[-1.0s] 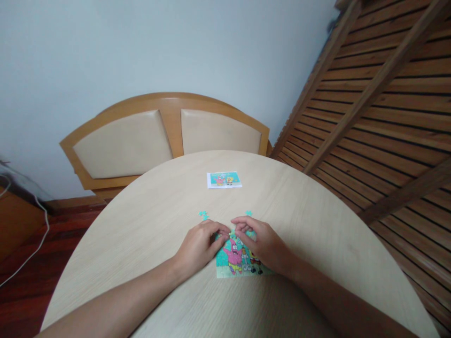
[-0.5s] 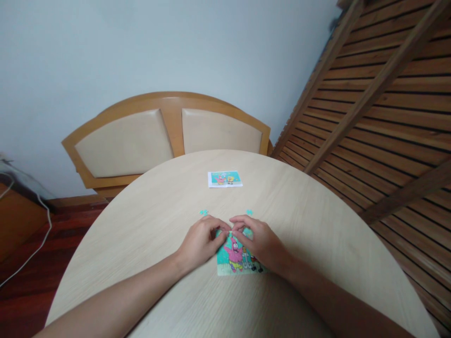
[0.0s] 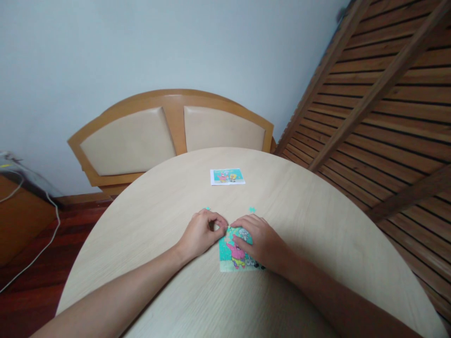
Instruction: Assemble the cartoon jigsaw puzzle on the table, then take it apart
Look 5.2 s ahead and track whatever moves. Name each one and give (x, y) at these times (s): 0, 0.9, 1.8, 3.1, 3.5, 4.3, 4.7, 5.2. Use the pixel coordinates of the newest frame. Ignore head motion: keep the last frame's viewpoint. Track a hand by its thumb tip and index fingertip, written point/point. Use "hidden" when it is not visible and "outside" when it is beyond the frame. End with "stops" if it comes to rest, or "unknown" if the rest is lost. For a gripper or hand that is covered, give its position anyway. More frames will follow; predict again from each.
turquoise puzzle piece: (252, 209) (252, 209) (252, 209) (252, 215) (251, 214) (263, 222) (262, 223) (263, 229)
left hand: (224, 228)/(228, 230) (218, 229)/(223, 227) (204, 230)/(207, 221) (203, 225)/(203, 223) (204, 225)/(206, 222) (235, 279)/(249, 258) (236, 283)/(250, 266) (236, 282)/(250, 266)
right hand: (235, 238)/(231, 230) (234, 241)/(228, 235) (238, 232)/(231, 227) (255, 217)/(252, 214) (253, 216)/(247, 213) (263, 223)/(260, 223) (260, 225)/(259, 227) (262, 231)/(263, 232)

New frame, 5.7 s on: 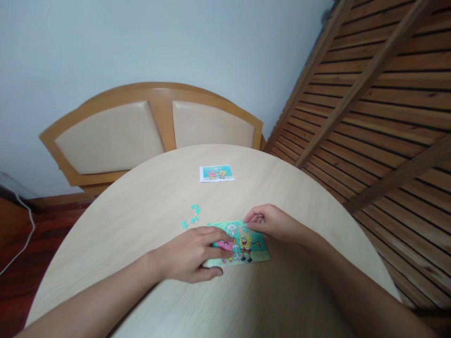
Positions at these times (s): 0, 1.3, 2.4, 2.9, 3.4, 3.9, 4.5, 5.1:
left hand: (224, 276)/(237, 260) (223, 274)/(234, 258) (224, 275)/(233, 260) (215, 260)/(209, 264) (188, 232)/(191, 224) (185, 233)/(187, 226) (204, 247)/(211, 233) (202, 248)/(208, 240)
right hand: (246, 227)/(244, 226) (249, 229)/(247, 229) (250, 232)/(244, 223) (252, 233)/(246, 228) (252, 231)/(247, 227) (248, 234)/(243, 233) (220, 226)/(216, 231) (216, 230)/(211, 232)

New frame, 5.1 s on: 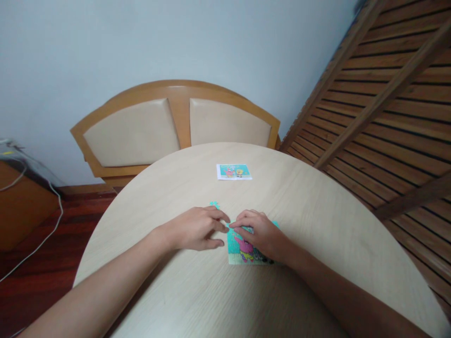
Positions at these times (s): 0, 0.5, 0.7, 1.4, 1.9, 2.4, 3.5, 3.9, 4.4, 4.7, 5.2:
turquoise puzzle piece: (215, 216) (215, 216) (215, 216) (215, 216) (215, 216) hidden (235, 226) stops
left hand: (223, 245)/(228, 237) (222, 245)/(229, 237) (222, 245)/(230, 237) (199, 209)/(200, 210) (210, 215)/(209, 211) (213, 218)/(215, 220) (235, 226)/(234, 230) (238, 227)/(237, 234) (235, 226)/(237, 231) (234, 226)/(235, 232) (215, 212)/(217, 212)
right hand: (235, 229)/(229, 230) (237, 235)/(230, 230) (237, 234)/(231, 230) (238, 234)/(232, 229) (237, 235)/(234, 229) (275, 205)/(273, 204) (239, 242)/(237, 231) (241, 244)/(241, 232) (240, 245)/(238, 237) stops

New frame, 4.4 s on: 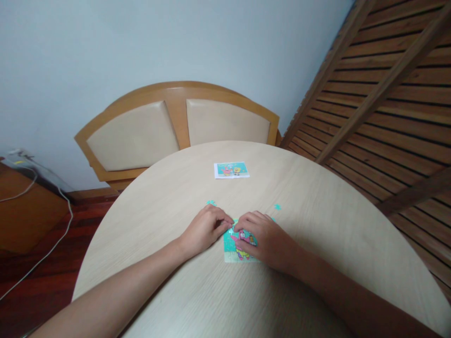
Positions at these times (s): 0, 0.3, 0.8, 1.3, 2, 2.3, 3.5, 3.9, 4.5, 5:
turquoise puzzle piece: (214, 206) (214, 206) (214, 206) (214, 206) (214, 206) (214, 206) (233, 218) (242, 217) (250, 217) (249, 217)
left hand: (231, 225)/(234, 229) (231, 224)/(232, 230) (212, 211)/(214, 211) (209, 205)/(210, 203) (208, 207)/(211, 204) (207, 203)/(207, 204) (230, 218)/(232, 220) (239, 219)/(237, 211) (243, 228)/(244, 221) (244, 254)/(248, 248)
right hand: (237, 243)/(235, 235) (237, 242)/(236, 233) (238, 243)/(234, 236) (255, 275)/(239, 234) (246, 262)/(233, 234) (241, 260)/(230, 235) (246, 223)/(241, 217) (246, 221)/(237, 217) (252, 215)/(250, 217) (255, 217)/(246, 219)

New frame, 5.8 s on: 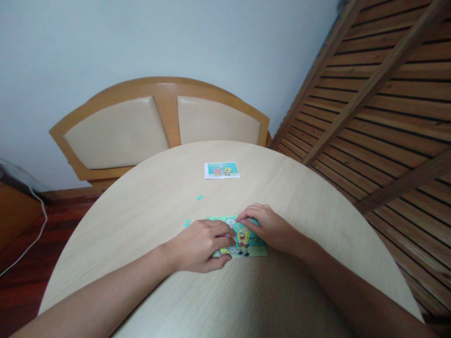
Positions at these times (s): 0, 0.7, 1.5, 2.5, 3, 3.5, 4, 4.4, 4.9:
left hand: (229, 259)/(236, 249) (229, 259)/(235, 250) (229, 259)/(236, 250) (229, 259)/(235, 249) (230, 259)/(235, 249) (230, 257)/(236, 250) (185, 229)/(184, 219) (182, 224)/(186, 223) (188, 231)/(193, 226)
right hand: (240, 221)/(237, 225) (245, 225)/(236, 221) (242, 217)/(239, 220) (240, 223)/(241, 225) (242, 224)/(241, 226) (249, 225)/(242, 226) (246, 229)/(241, 232) (249, 227)/(243, 231) (254, 220)/(247, 223)

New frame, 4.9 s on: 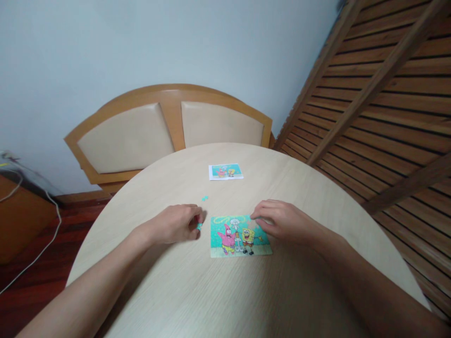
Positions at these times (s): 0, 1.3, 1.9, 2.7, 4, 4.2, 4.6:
turquoise puzzle piece: (205, 198) (236, 217) (250, 217) (248, 220) hidden hidden hidden
turquoise puzzle piece: (199, 226) hidden (204, 217) stops
left hand: (194, 231)/(199, 226) (234, 219)/(234, 220) (242, 255)/(249, 246) (241, 262)/(248, 247) (201, 223)/(204, 219) (202, 223)/(206, 219) (206, 222)/(204, 224)
right hand: (258, 220)/(251, 223) (239, 224)/(235, 217) (253, 219)/(246, 219) (250, 222)/(246, 224) (264, 205)/(262, 208) (276, 204)/(274, 203) (270, 209)/(268, 206)

